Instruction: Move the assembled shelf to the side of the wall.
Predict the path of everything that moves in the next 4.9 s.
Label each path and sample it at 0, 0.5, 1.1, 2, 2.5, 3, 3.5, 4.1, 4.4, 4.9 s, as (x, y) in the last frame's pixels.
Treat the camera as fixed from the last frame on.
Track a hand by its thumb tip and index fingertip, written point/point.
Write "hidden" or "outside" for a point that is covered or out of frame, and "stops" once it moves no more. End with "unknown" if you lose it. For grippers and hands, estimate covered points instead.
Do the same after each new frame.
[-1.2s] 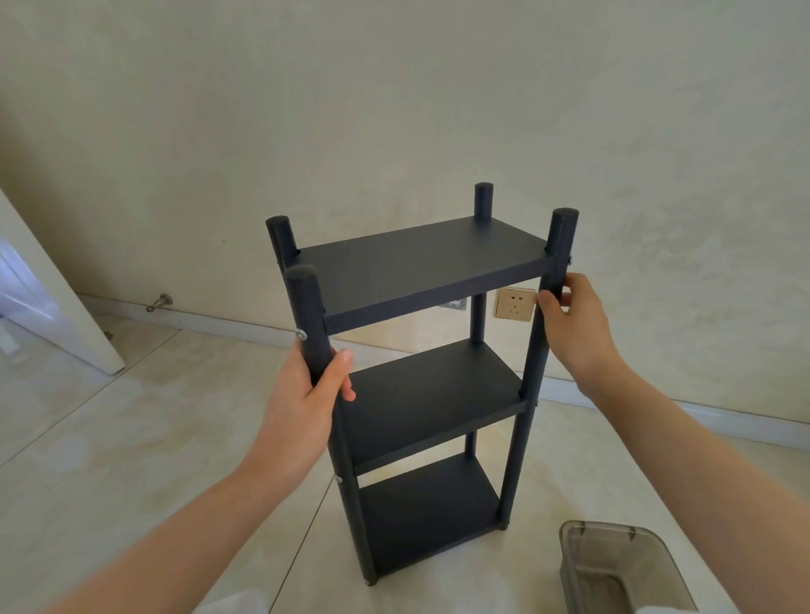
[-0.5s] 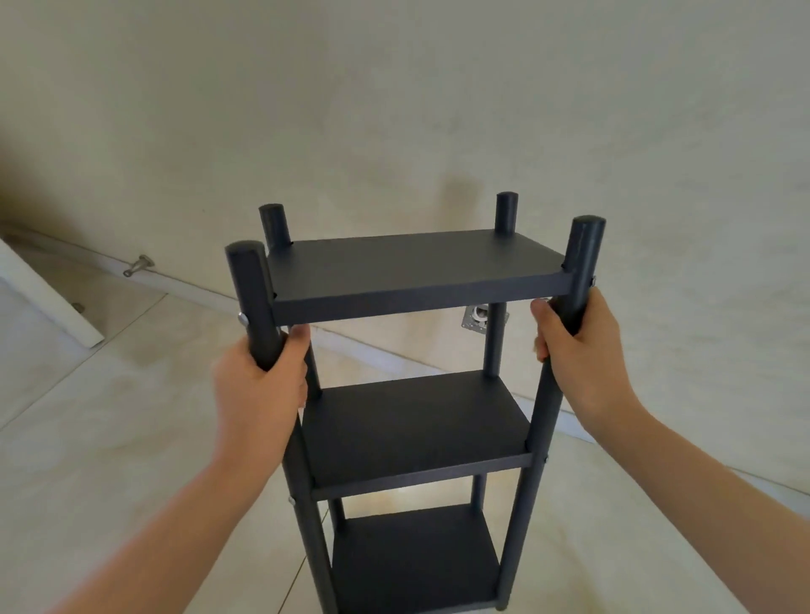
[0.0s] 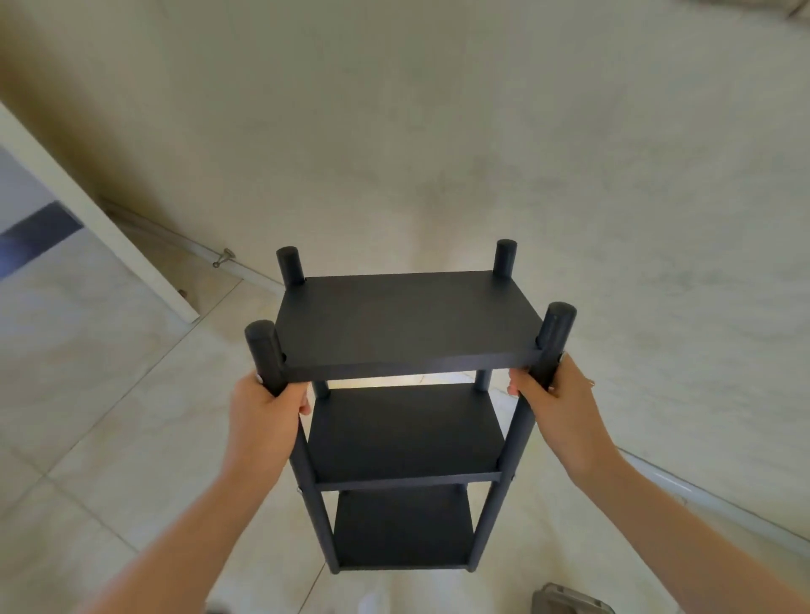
black three-tier shelf: (405, 399) (192, 383) outside (82, 131) (135, 172) (167, 199) (179, 211) stops
left hand: (293, 383)/(304, 401) outside outside outside (45, 191)/(50, 190) (86, 210)/(96, 211) (101, 220)/(108, 219) (126, 197)/(130, 207) (149, 185)/(148, 195) (161, 178)/(156, 187)
right hand: (515, 364)/(521, 358) (413, 399)/(407, 373) (156, 168)/(252, 272) (172, 148)/(174, 137) (182, 206)/(183, 197) (202, 238)/(201, 230) (210, 245)/(211, 242) (225, 226)/(234, 238) (232, 209)/(248, 222) (232, 207)/(244, 223)

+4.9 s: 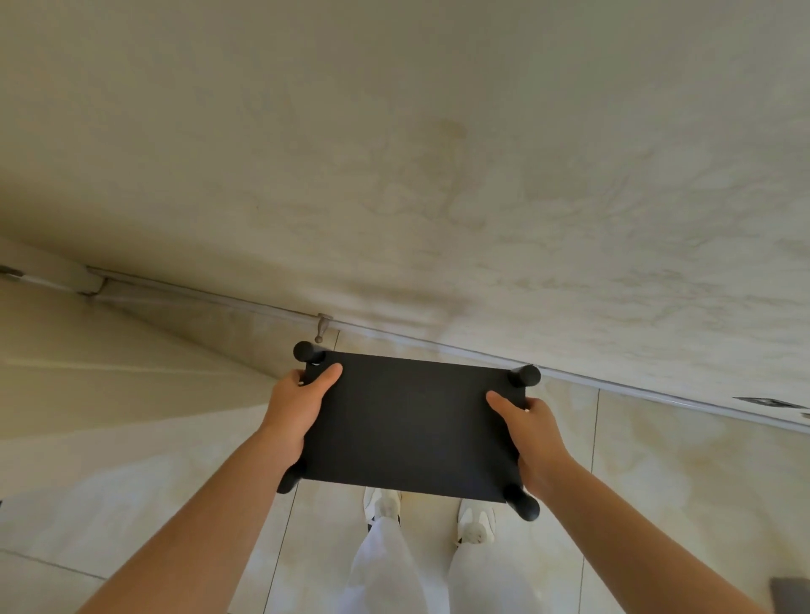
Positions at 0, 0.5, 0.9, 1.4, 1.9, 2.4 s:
black three-tier shelf: (411, 427) (383, 377) (353, 357) (338, 351) stops
left hand: (337, 363)/(331, 375) (316, 314)/(307, 326) (289, 296)/(280, 310) (267, 287)/(265, 303) (271, 290)/(268, 292) (271, 296)/(268, 297)
right hand: (489, 394)/(500, 402) (461, 353)/(472, 362) (434, 338)/(447, 343) (417, 332)/(433, 337) (419, 325)/(436, 329) (419, 326)/(439, 326)

